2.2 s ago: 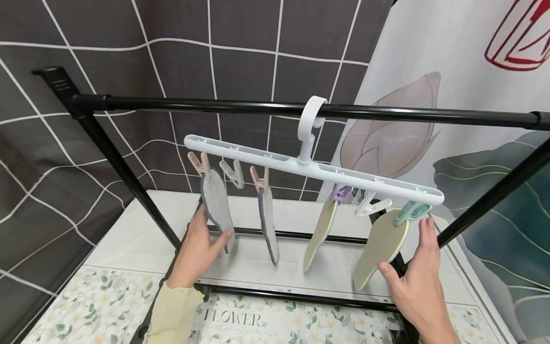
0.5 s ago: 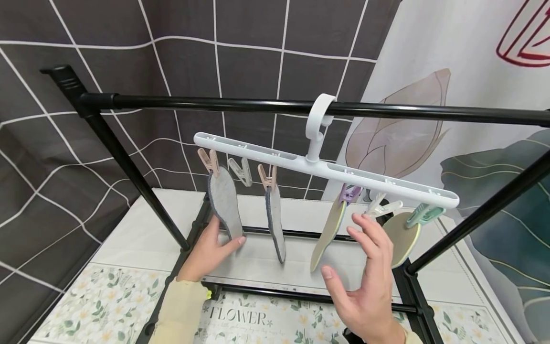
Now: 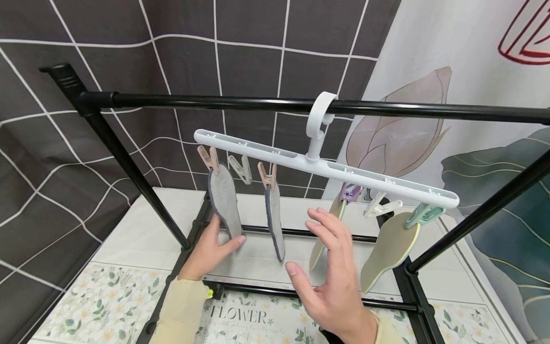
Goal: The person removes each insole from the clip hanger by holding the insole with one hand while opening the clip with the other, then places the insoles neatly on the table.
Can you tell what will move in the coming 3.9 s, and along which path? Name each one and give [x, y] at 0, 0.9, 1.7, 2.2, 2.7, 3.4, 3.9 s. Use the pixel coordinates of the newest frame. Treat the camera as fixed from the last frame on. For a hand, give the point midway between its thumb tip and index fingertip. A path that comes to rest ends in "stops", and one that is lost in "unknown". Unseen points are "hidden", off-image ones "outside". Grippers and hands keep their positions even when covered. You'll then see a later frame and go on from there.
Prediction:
gray and dark blue insole: [225, 204] [224, 203] [223, 202] hidden hidden [214, 202] [211, 205]
right hand: [302, 242] [239, 227] [219, 201] [210, 193] [210, 182] [209, 181] [205, 181]

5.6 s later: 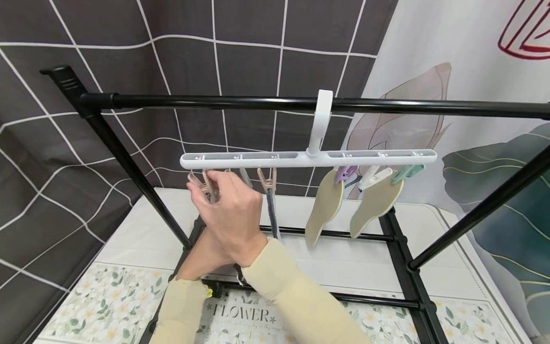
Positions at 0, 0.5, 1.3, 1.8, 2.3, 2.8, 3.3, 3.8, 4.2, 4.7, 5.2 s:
gray and dark blue insole: hidden [224, 240] [237, 255] [231, 239] [231, 238] [233, 236] [232, 238] [231, 237] [231, 236] [233, 236] [236, 237]
white clip hanger with colored clips: [313, 159] [317, 159] [322, 158] [323, 157] [326, 157] [330, 157] [334, 157] [337, 157] [340, 160] stops
left hand: [244, 226] [245, 237] [245, 233] [246, 234] [245, 233] [246, 235] [244, 238] stops
right hand: [199, 179] [203, 179] [210, 177] [211, 177] [215, 177] [219, 176] [222, 177] [224, 178] [224, 173] [225, 168] [229, 166]

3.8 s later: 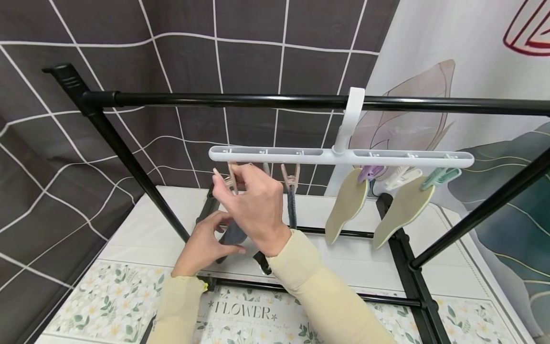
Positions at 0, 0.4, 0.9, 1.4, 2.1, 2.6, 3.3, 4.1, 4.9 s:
gray and dark blue insole: [233, 235] [232, 234] [235, 234] [238, 235] [243, 250] [244, 265] [247, 289] [252, 307] [250, 314]
left hand: [244, 235] [244, 235] [246, 236] [244, 239] [242, 255] [239, 270] [241, 290] [246, 309] [242, 313]
right hand: [225, 177] [225, 171] [227, 166] [230, 164] [234, 166] [237, 166] [239, 167] [241, 169] [243, 169]

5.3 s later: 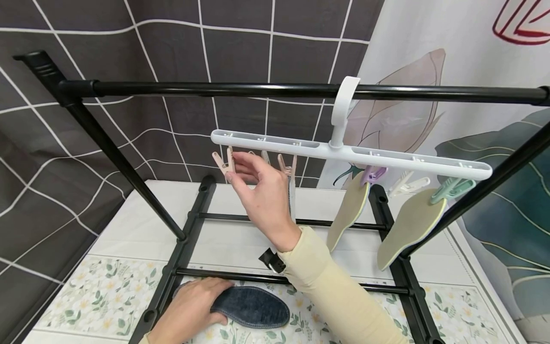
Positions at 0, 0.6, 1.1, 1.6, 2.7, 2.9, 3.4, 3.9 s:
left hand: [235, 305] [231, 304] [231, 304] [234, 302] [244, 269] [244, 259] [252, 234] [266, 216]
right hand: [232, 163] [232, 164] [233, 164] [236, 169] [252, 182] [259, 181] [272, 176] [280, 170]

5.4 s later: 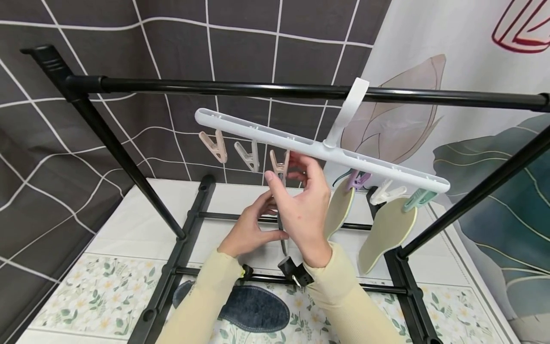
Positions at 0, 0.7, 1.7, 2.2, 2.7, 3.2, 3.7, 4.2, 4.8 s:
gray and dark blue insole: [281, 223] [283, 238] [279, 224] [280, 223] [280, 224] [280, 222] [280, 220] stops
left hand: [289, 214] [289, 215] [287, 218] [289, 219] [289, 220] [288, 219] [288, 220] [287, 221] [280, 221]
right hand: [281, 163] [281, 164] [282, 166] [282, 167] [284, 166] [286, 165] [287, 165] [291, 164] [293, 164]

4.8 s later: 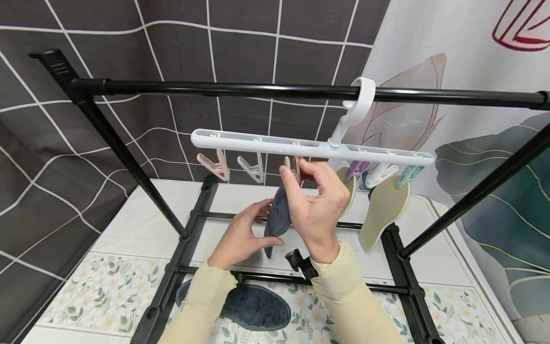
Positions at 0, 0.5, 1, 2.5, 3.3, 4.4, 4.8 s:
gray and dark blue insole: [278, 219] [275, 220] [272, 222] [256, 253] [249, 278] [254, 323] [251, 328]
white clip hanger with colored clips: [333, 150] [336, 149] [339, 150] [342, 152] [344, 153] stops
left hand: [282, 221] [279, 222] [272, 225] [248, 257] [240, 281] [247, 326] [247, 334]

